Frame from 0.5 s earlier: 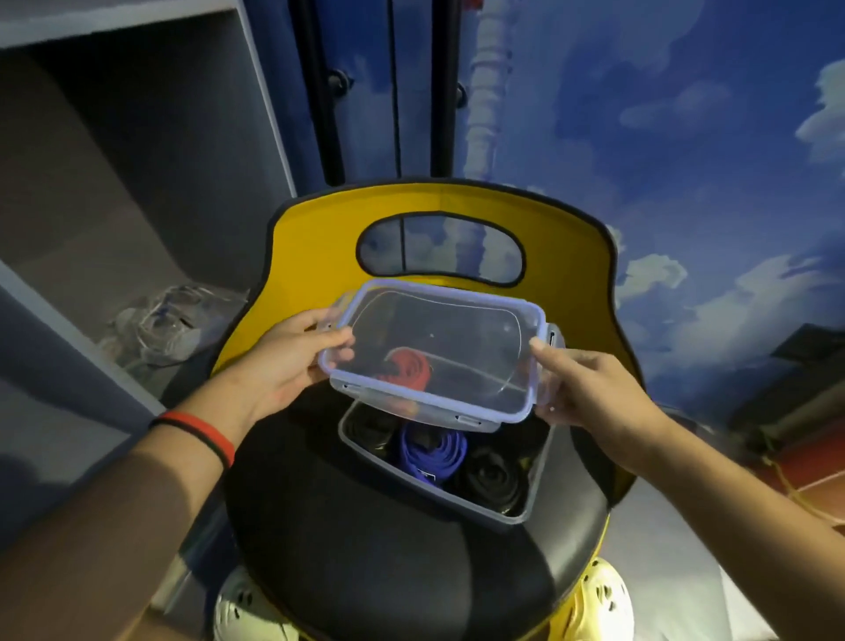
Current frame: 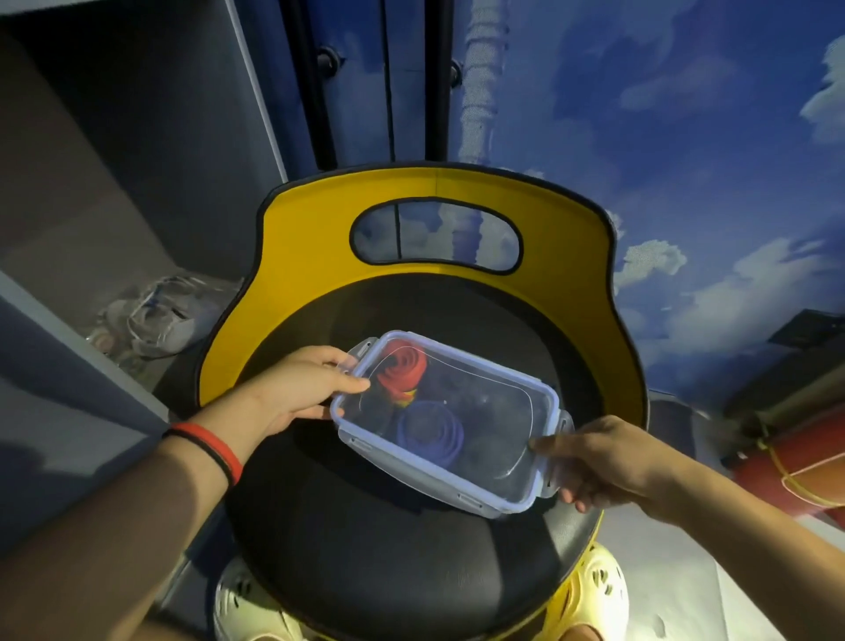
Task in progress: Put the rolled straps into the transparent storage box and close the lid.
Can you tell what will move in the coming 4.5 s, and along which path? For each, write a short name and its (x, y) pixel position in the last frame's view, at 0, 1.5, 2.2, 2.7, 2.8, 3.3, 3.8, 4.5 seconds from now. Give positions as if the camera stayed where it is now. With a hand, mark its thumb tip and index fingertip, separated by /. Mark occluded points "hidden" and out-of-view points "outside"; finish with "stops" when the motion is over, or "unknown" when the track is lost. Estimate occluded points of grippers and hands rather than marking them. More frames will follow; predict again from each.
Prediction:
clear lid with blue rim: (449, 419) (431, 397) (425, 398) (429, 395) (428, 394) (429, 395) (437, 396) (436, 397)
transparent storage box: (446, 434) (431, 413) (425, 411) (430, 409) (428, 408) (429, 409) (436, 411) (435, 412)
left hand: (365, 387)/(365, 370) (361, 367)/(385, 331) (382, 363)/(394, 330) (380, 350)/(371, 311) (353, 352)/(347, 325) (406, 450)/(362, 358) (411, 457)/(363, 355) (414, 458)/(365, 350)
right hand: (529, 442)/(549, 483) (479, 367)/(504, 370) (442, 470)/(483, 370) (443, 464)/(479, 359) (444, 465)/(477, 360) (442, 466)/(475, 378) (437, 360)/(484, 343) (441, 356)/(487, 327)

